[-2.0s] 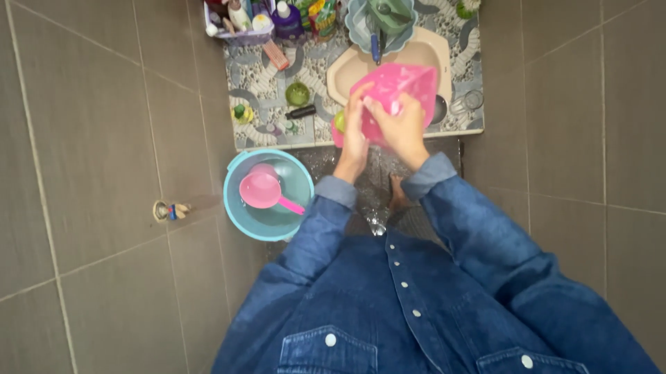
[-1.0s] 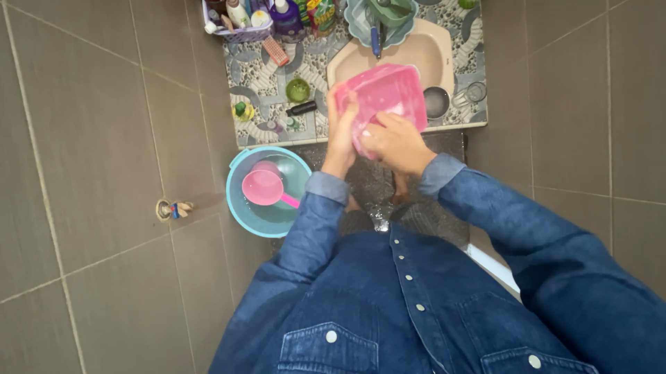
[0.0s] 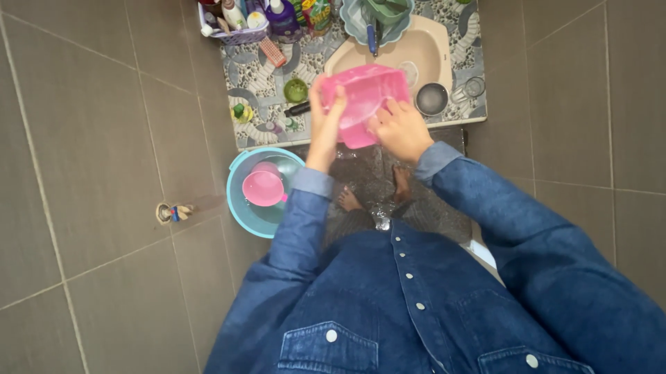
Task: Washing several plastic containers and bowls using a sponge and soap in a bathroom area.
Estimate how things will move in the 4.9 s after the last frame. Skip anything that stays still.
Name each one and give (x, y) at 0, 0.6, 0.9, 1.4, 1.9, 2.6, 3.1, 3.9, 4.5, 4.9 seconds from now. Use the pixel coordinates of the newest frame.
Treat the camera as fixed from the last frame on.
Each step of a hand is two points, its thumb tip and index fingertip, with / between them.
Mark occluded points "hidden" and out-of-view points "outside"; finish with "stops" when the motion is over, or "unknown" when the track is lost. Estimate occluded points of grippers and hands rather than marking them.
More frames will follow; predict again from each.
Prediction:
square pink plastic container: (365, 101) (364, 98) (362, 100) (377, 91) (376, 90) (371, 96) (367, 97) (366, 92) stops
soapy pink sponge: (365, 144) (361, 138) (372, 145) hidden hidden hidden hidden hidden (353, 133) (357, 137)
left hand: (340, 90)/(324, 74) (348, 116)/(348, 108) (328, 113)/(345, 99) (356, 105)/(335, 80) (337, 103)/(333, 83) (346, 105)/(337, 93) (342, 100)/(333, 87) (341, 94)/(333, 82) (333, 109)/(330, 96) (327, 105)/(319, 88)
right hand: (375, 132)/(374, 125) (361, 152)/(351, 128) (366, 158)/(367, 142) (363, 134)/(361, 124) (352, 128)/(340, 118) (365, 148)/(363, 139) (375, 147)/(358, 127) (370, 128)/(369, 123) (364, 144)/(352, 125) (358, 150)/(357, 135)

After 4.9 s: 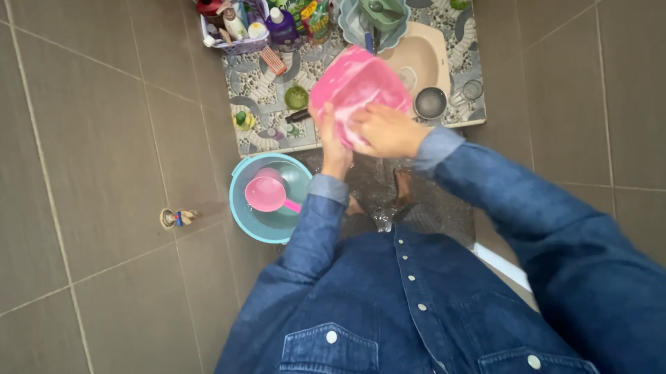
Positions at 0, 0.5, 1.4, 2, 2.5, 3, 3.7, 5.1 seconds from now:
square pink plastic container: (360, 93) (373, 96) (378, 89) (360, 91) (367, 94) (375, 97) (373, 95) (372, 85)
soapy pink sponge: (356, 138) (357, 134) (360, 126) (355, 143) (355, 145) (367, 150) (365, 155) (363, 128)
left hand: (325, 106)/(317, 91) (346, 103)/(326, 84) (344, 102)/(329, 84) (315, 102)/(318, 78) (320, 105)/(323, 82) (342, 97)/(339, 77) (347, 96)/(333, 72) (342, 95)/(328, 83)
right hand: (356, 151)/(355, 136) (361, 135)/(361, 127) (353, 132)/(348, 118) (361, 153)/(357, 143) (352, 164)/(347, 130) (364, 151)/(361, 139) (364, 150)/(354, 130) (363, 137)/(353, 119)

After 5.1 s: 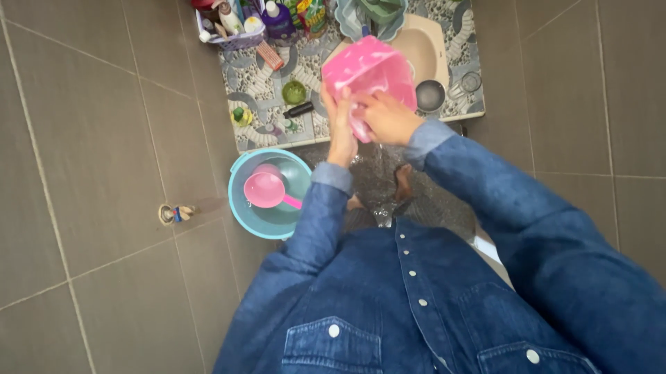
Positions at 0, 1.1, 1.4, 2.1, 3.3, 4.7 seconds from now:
square pink plastic container: (369, 81) (382, 88) (364, 89) (378, 98) (382, 97) (386, 100)
soapy pink sponge: (361, 125) (360, 117) (360, 153) (369, 143) (354, 129) (367, 139)
left hand: (340, 92)/(325, 80) (336, 108)/(353, 93) (333, 89)/(340, 80) (357, 98)/(343, 82) (341, 107)/(346, 90) (336, 104)/(351, 87)
right hand: (362, 134)/(351, 116) (353, 132)/(352, 91) (362, 160)/(347, 120) (377, 151)/(362, 131) (352, 142)/(343, 114) (376, 141)/(373, 135)

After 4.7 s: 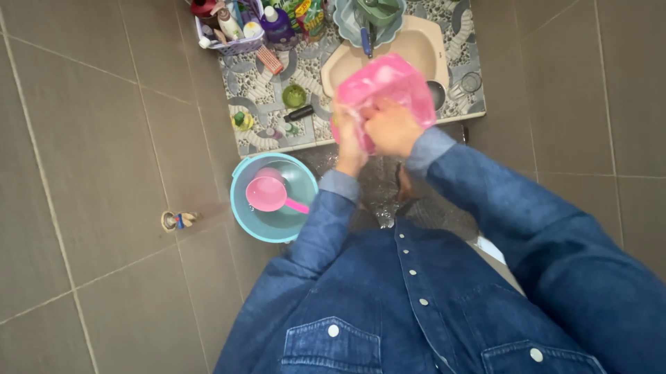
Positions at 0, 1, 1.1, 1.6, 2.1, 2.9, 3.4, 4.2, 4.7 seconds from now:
square pink plastic container: (385, 98) (399, 113) (395, 112) (392, 113) (392, 99) (379, 99) (386, 106) (397, 101) (393, 102)
soapy pink sponge: (366, 137) (375, 150) (371, 149) (374, 147) (387, 133) (364, 137) (383, 126) (370, 107) (400, 83)
left hand: (334, 102)/(349, 85) (384, 101)/(368, 80) (379, 101)/(364, 83) (369, 98)/(358, 85) (370, 106)/(338, 83) (335, 103)/(348, 90) (352, 100)/(339, 85) (377, 124)/(353, 85) (377, 127)/(355, 84)
right hand: (375, 139)/(373, 133) (380, 165)/(371, 140) (379, 164)/(368, 138) (378, 159)/(365, 136) (396, 144)/(394, 135) (365, 151)/(353, 109) (373, 147)/(374, 141) (376, 136)/(360, 114) (383, 119)/(384, 91)

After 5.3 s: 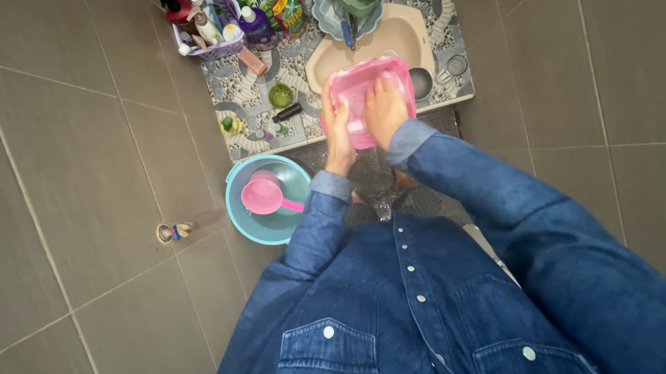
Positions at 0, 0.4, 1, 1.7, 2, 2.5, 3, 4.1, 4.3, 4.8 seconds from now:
square pink plastic container: (370, 100) (367, 103) (374, 109) (371, 115) (367, 108) (374, 108) (368, 112) (367, 111) (372, 121) (369, 99)
soapy pink sponge: (386, 81) (358, 127) (360, 108) (366, 138) (375, 100) (353, 105) (356, 124) (346, 118) (344, 132) (367, 104)
left hand: (345, 95)/(333, 74) (338, 100)/(328, 79) (345, 104)/(339, 85) (335, 106)/(332, 86) (330, 105)/(329, 84) (338, 104)/(336, 85) (330, 103)/(332, 86) (337, 89)/(339, 67) (350, 88)/(358, 73) (352, 82)/(355, 61)
right hand: (374, 113)/(373, 92) (367, 139)/(364, 131) (357, 118)/(350, 101) (370, 146)/(368, 141) (371, 127)/(367, 110) (357, 136)/(352, 102) (365, 140)/(362, 133) (358, 141)/(343, 132) (366, 142)/(351, 135) (372, 144)/(370, 139)

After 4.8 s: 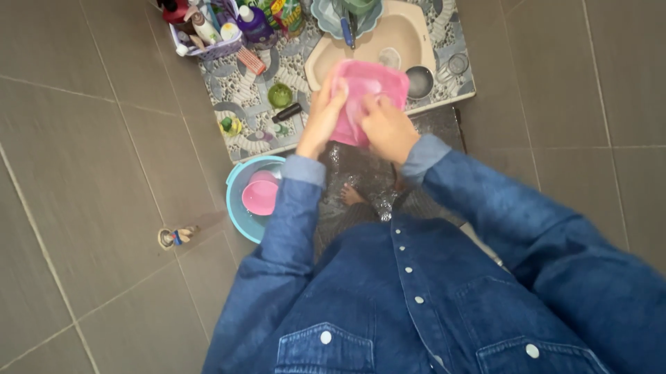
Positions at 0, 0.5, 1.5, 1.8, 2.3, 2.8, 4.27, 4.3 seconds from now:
square pink plastic container: (367, 101) (376, 102) (381, 110) (378, 109) (371, 88) (346, 98) (388, 85) (390, 85)
soapy pink sponge: (366, 105) (370, 87) (372, 117) (373, 125) (408, 124) (406, 124) (364, 92) (358, 101)
left hand: (350, 83)/(353, 63) (351, 101)/(339, 80) (362, 109)/(346, 83) (365, 117)/(342, 88) (326, 104)/(313, 85) (305, 101)/(317, 88) (365, 104)/(374, 89) (362, 104)/(371, 89)
right hand: (371, 145)/(369, 140) (355, 106)/(360, 86) (382, 138)/(382, 135) (363, 114)/(355, 111) (405, 85)/(389, 76) (398, 109)/(394, 116) (361, 115)/(350, 82) (359, 122)/(345, 92)

